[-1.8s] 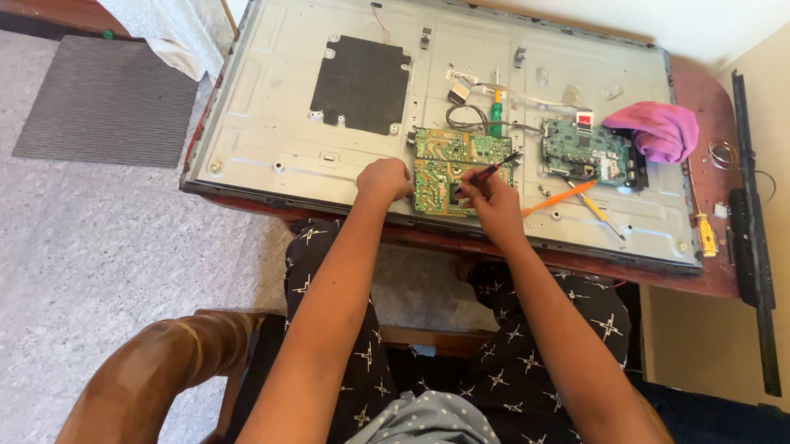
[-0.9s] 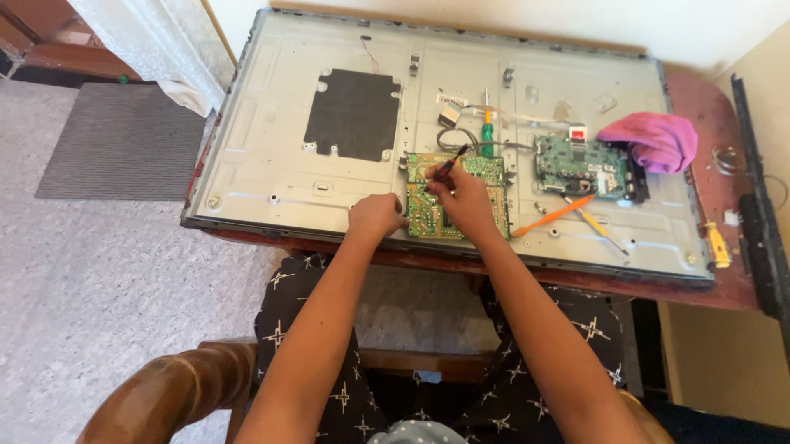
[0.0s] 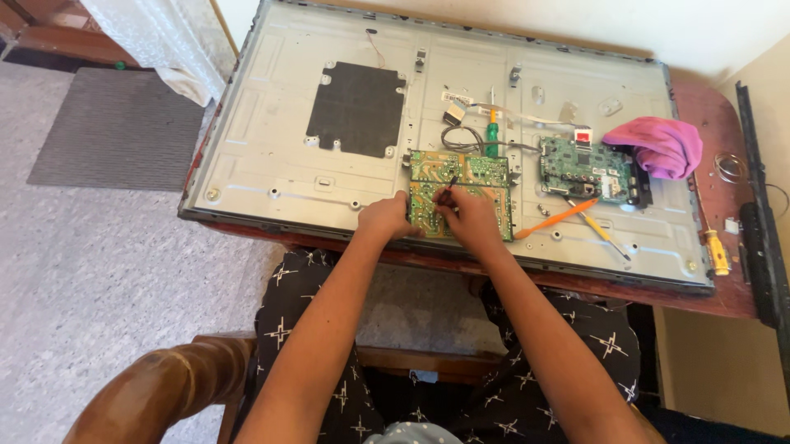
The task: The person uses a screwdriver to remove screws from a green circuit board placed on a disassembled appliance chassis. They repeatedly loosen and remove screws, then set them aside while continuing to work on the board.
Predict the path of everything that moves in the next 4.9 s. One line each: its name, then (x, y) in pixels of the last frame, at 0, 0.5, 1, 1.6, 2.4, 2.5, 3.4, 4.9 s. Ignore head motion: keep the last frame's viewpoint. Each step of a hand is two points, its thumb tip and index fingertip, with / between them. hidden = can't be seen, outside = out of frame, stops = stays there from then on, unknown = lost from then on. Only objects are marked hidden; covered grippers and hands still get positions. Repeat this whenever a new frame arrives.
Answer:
red and black screwdriver: (446, 195) (438, 195) (444, 199) (423, 185) (421, 186) (424, 186) (418, 186) (411, 188)
left hand: (421, 239)/(401, 204) (426, 237)/(407, 188) (418, 240)/(408, 207) (420, 227)/(414, 198) stops
right hand: (437, 207)/(437, 198) (435, 205)/(438, 198) (440, 206)/(441, 201) (424, 192)/(424, 185) (423, 191)/(421, 183) (423, 196)/(424, 190) (422, 195)/(422, 188) (417, 194)/(415, 188)

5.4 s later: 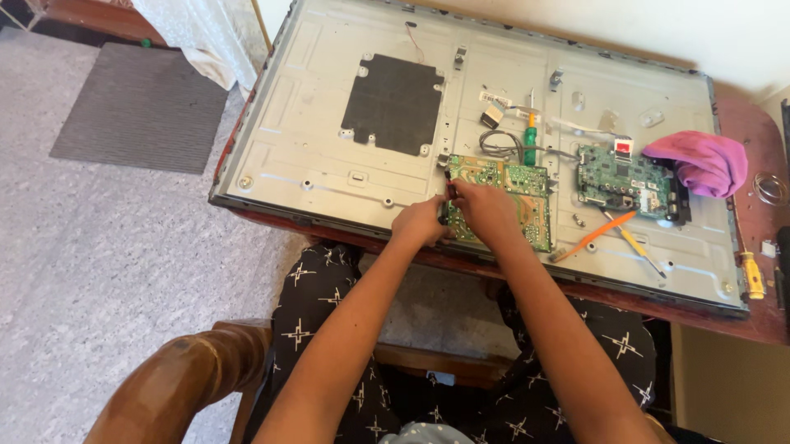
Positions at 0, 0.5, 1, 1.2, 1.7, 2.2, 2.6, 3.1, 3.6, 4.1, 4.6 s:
right hand: (456, 201)/(457, 195) (453, 199)/(452, 193) (453, 196)/(454, 191) (454, 199)/(457, 191) (453, 195)/(454, 190) (452, 194)/(454, 179) (455, 192)/(456, 184) (453, 193)/(455, 185) (453, 196)/(456, 188) stops

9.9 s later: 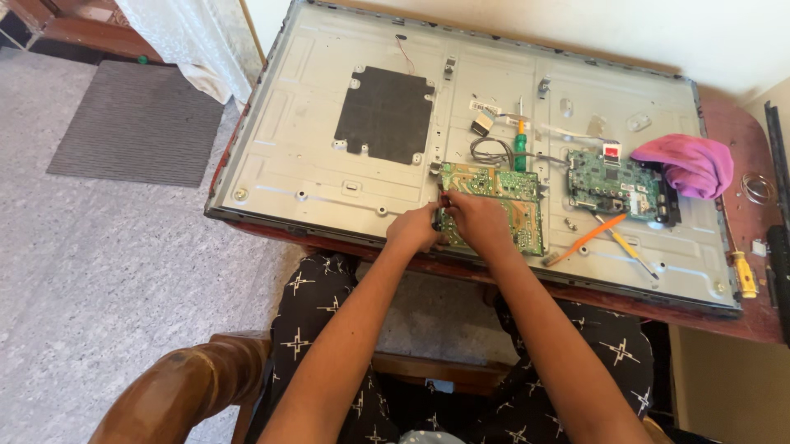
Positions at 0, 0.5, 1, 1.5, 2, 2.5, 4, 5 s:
red and black screwdriver: (444, 200) (446, 199) (440, 206) (440, 203) (440, 199) (440, 202) (436, 204) (476, 181)
left hand: (445, 242)/(441, 207) (445, 242)/(440, 208) (446, 241)/(439, 213) (445, 239)/(440, 213) (446, 242)/(439, 218) (445, 239)/(438, 211) (438, 234)/(437, 210) (478, 195)/(478, 187)
right hand: (446, 208)/(447, 199) (447, 210)/(447, 201) (443, 216)/(444, 204) (443, 217)/(444, 206) (442, 209)/(444, 201) (443, 210)/(443, 202) (440, 211)/(439, 201) (582, 231)/(572, 211)

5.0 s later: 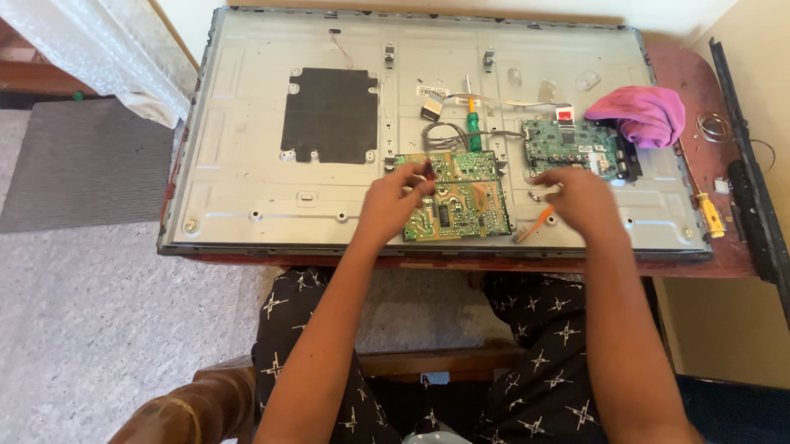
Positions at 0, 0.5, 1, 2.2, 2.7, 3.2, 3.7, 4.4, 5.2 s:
red and black screwdriver: (428, 171) (406, 153) (396, 150) (392, 151) (393, 152) (394, 153) (395, 153) (398, 156) (401, 156)
orange toothbrush: (538, 223) (539, 222) (556, 196) (445, 247) (447, 238) (446, 229) (447, 219) (447, 212) (448, 225)
left hand: (433, 185)/(433, 176) (411, 168)/(410, 161) (401, 164)/(402, 155) (398, 164)/(396, 158) (399, 163)/(395, 159) (399, 165)/(398, 160) (401, 165)/(398, 161) stops
right hand: (546, 200)/(534, 182) (553, 213)/(546, 206) (554, 198)/(551, 185) (472, 240)/(442, 235) (474, 234)/(444, 227) (465, 232)/(445, 224) (457, 224)/(442, 212) (450, 219)/(436, 208) (457, 228)/(444, 217)

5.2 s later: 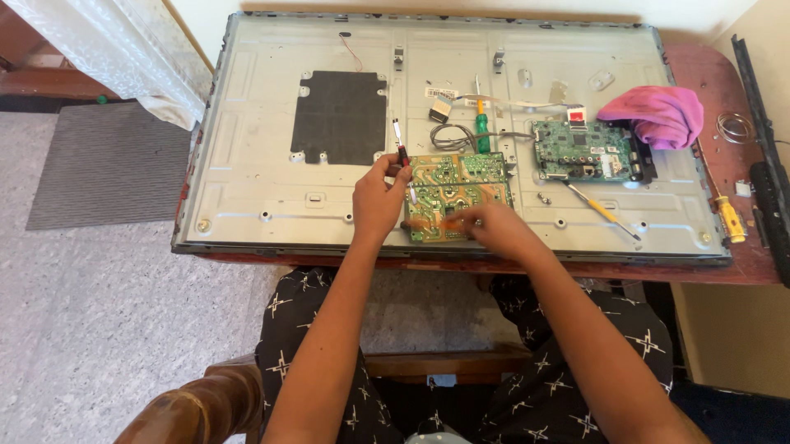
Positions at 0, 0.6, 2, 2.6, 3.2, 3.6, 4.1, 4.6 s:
red and black screwdriver: (404, 155) (403, 158) (449, 188) (452, 202) (436, 205) (425, 195) (419, 190) (414, 193)
orange toothbrush: (449, 224) (531, 184) (528, 201) stops
left hand: (409, 168)/(403, 163) (409, 170)/(402, 163) (432, 198)/(434, 183) (418, 236)/(403, 209) (417, 236)/(403, 214) stops
right hand: (460, 228)/(447, 216) (531, 195)/(534, 178) (436, 205)/(436, 196) (437, 206)/(429, 202) (419, 213)/(419, 204) (413, 204)/(417, 198) stops

